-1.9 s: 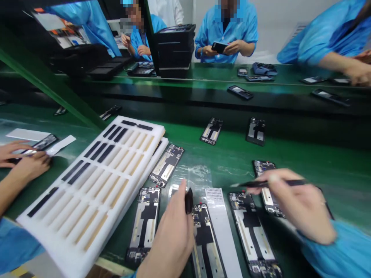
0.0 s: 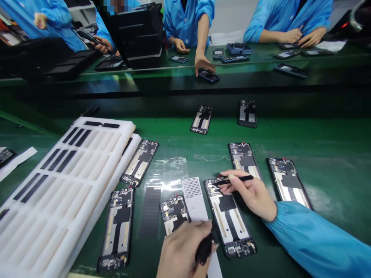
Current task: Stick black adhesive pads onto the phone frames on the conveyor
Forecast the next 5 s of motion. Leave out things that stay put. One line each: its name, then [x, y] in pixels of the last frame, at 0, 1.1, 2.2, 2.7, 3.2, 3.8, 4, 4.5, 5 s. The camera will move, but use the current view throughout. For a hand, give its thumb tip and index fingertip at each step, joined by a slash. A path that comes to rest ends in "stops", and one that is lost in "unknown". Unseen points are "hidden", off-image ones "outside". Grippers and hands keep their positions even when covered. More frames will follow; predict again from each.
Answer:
black tweezers: [233, 180] outside hidden hidden hidden [162, 176] [160, 179] [149, 194] [145, 203]
stack of small black plastic parts: [204, 247] outside hidden hidden [160, 222] [145, 221] [139, 221] [121, 220] [119, 228]
phone frame: [230, 218] [230, 214] [222, 197] [175, 120] stops
phone frame: [202, 119] [202, 119] [202, 119] [215, 154] [237, 213] hidden hidden hidden hidden
left hand: [208, 246]/[214, 229] [237, 264]/[248, 247] unknown
right hand: [229, 177]/[225, 194] [346, 237]/[331, 200] [231, 193]/[234, 197] unknown

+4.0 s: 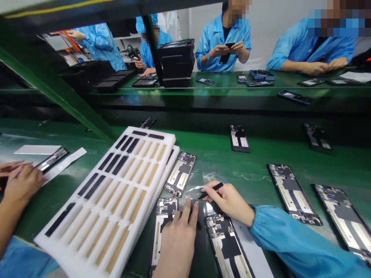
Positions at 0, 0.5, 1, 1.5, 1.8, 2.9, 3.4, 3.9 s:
black tweezers: [211, 191] [234, 204] [235, 213] [239, 219] [275, 173] [239, 166] stops
stack of small black plastic parts: [203, 231] [196, 226] [197, 234] [199, 235] [194, 221] hidden hidden hidden
left hand: [183, 225]/[196, 206] [204, 224]/[211, 214] [203, 232]/[211, 218] [203, 225]/[210, 215] [201, 222]/[199, 205] [199, 196]/[213, 178] stops
right hand: [204, 187]/[203, 194] [228, 199]/[216, 214] [229, 204]/[218, 220] [236, 216]/[224, 221] [272, 164]/[263, 172] [236, 159]/[231, 168] stops

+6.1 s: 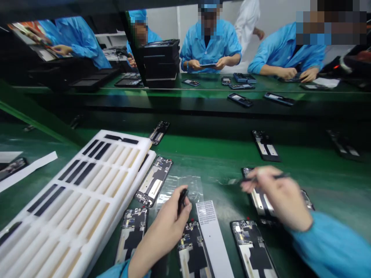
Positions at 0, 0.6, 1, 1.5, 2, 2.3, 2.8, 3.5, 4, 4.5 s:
black tweezers: [261, 179] [238, 218] [239, 218] [235, 226] [233, 218] [246, 213] [267, 220] outside outside outside
stack of small black plastic parts: [183, 201] hidden hidden hidden hidden hidden hidden hidden outside outside
phone frame: [253, 253] [253, 253] [253, 253] [253, 253] [253, 253] [253, 253] [253, 253] [276, 274] [280, 275] [286, 277]
left hand: [190, 204]/[192, 190] [183, 248]/[209, 226] [187, 253]/[209, 228] [187, 253]/[210, 228] [189, 256]/[210, 228] [188, 252]/[209, 228] unknown
right hand: [259, 170]/[247, 182] [232, 218]/[225, 222] [232, 219]/[225, 221] [230, 229]/[222, 230] [228, 217]/[223, 223] [243, 209]/[232, 216] [261, 215]/[249, 219] outside/[355, 268] outside outside

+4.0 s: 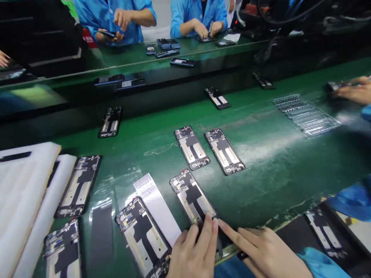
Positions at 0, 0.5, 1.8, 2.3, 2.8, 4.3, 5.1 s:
black tweezers: [243, 254] [238, 250] hidden hidden hidden [77, 233] [127, 152]
stack of small black plastic parts: [218, 247] [220, 244] hidden hidden hidden outside outside
phone frame: [194, 202] [196, 201] [109, 100] stops
phone frame: [110, 122] [110, 122] hidden [150, 152] [188, 210] stops

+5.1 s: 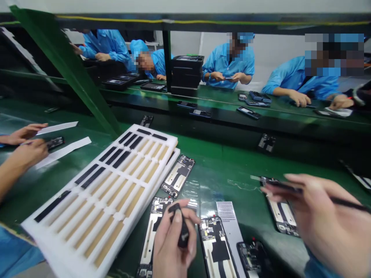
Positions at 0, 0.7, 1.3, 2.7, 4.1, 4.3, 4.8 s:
black tweezers: [313, 196] [254, 191] [235, 177] [233, 185] [259, 216] stops
stack of small black plastic parts: [179, 224] hidden hidden [211, 190] hidden hidden hidden
left hand: [184, 213]/[190, 205] [200, 230]/[218, 208] [192, 198]/[209, 184] [216, 190]/[219, 191] [224, 239]/[230, 226] [222, 240]/[230, 225] [213, 240]/[228, 227]
right hand: [280, 193]/[269, 185] [247, 184]/[240, 192] [233, 169]/[226, 178] [230, 181]/[224, 184] [254, 217]/[245, 217] [253, 216]/[245, 216] [252, 215]/[242, 215]

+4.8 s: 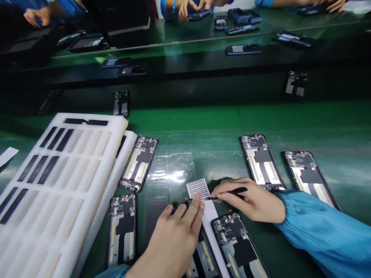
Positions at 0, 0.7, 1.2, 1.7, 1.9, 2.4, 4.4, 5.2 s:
black tweezers: [228, 194] [254, 216] [247, 220] outside outside outside hidden hidden
stack of small black plastic parts: hidden [181, 251] outside hidden hidden hidden hidden hidden
phone frame: [239, 250] [239, 250] [239, 250] outside outside outside [215, 117] [252, 97]
left hand: [183, 229]/[202, 206] [186, 269]/[192, 255] outside/[215, 272] outside outside outside unknown
right hand: [221, 196]/[210, 198] [247, 216]/[228, 209] [240, 223]/[228, 226] outside outside outside [208, 126]/[230, 111] [246, 97]/[248, 103]

